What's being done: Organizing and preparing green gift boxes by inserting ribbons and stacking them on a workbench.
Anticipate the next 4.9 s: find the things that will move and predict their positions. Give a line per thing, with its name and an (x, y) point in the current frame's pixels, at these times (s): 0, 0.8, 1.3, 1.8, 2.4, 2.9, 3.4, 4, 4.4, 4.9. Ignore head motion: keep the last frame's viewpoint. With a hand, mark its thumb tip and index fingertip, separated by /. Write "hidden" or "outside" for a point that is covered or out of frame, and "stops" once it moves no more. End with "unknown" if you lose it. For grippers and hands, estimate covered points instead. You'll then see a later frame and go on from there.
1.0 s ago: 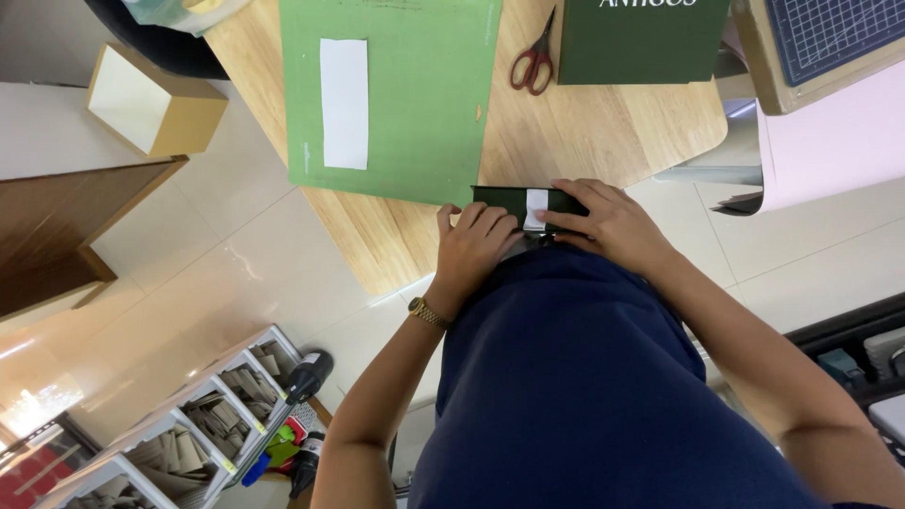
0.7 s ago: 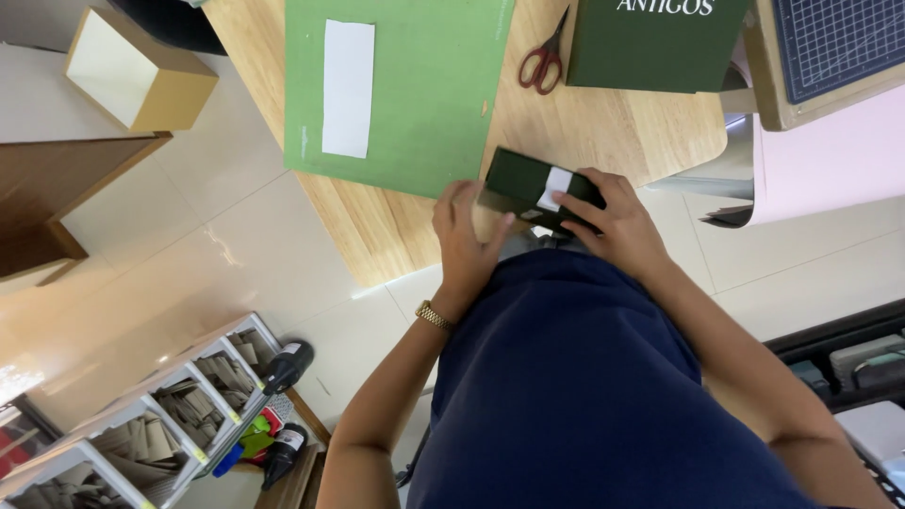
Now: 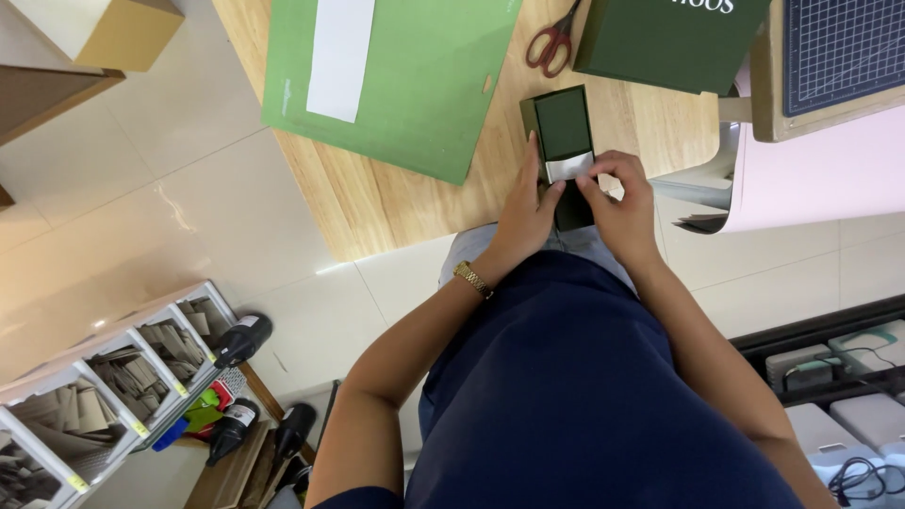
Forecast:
dark green ANTIGOS gift box with white ribbon tab: (561, 157) (562, 160) (563, 160) (564, 160) (568, 161) (573, 167) (565, 167) (568, 164) (571, 156) (604, 159)
left hand: (561, 180)/(530, 131) (543, 177)/(528, 130) (545, 179)/(530, 132) (550, 178)/(532, 130) (562, 169)/(541, 128) (562, 180)/(543, 131) (549, 181)/(534, 131) (553, 174)/(539, 135) (539, 163)/(550, 144) (561, 146)/(538, 132)
right hand: (584, 175)/(591, 168) (554, 159)/(590, 114) (549, 165)/(585, 118) (551, 168)/(585, 119) (549, 167)/(583, 116) (568, 160)/(582, 119) (561, 165)/(580, 123) (572, 143)/(590, 129) (542, 198)/(605, 115) (647, 195)/(725, 134)

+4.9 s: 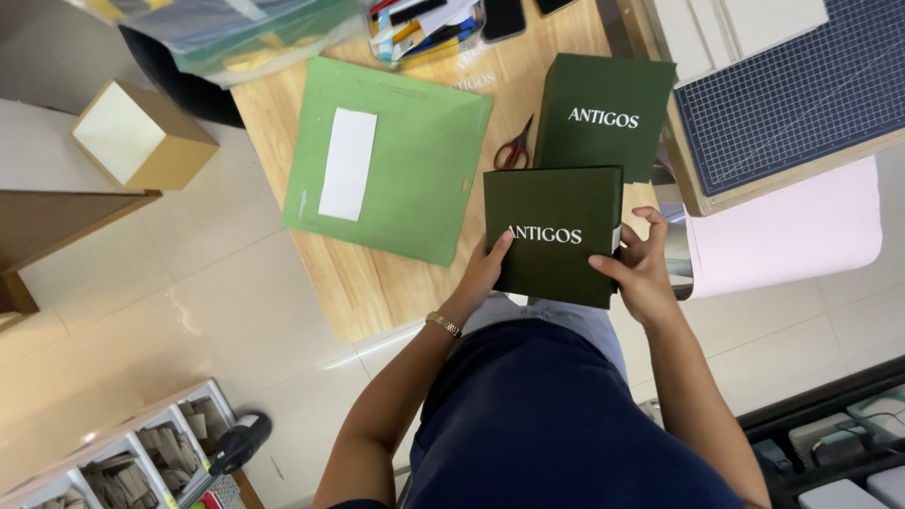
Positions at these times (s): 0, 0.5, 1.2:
dark green ANTIGOS gift box with white ribbon tab: (553, 235) (622, 103) (619, 104)
left hand: (517, 227)/(502, 219) (598, 83)/(551, 95) (604, 85)/(563, 90)
right hand: (588, 260)/(637, 210) (654, 118)/(665, 111) (656, 129)/(665, 120)

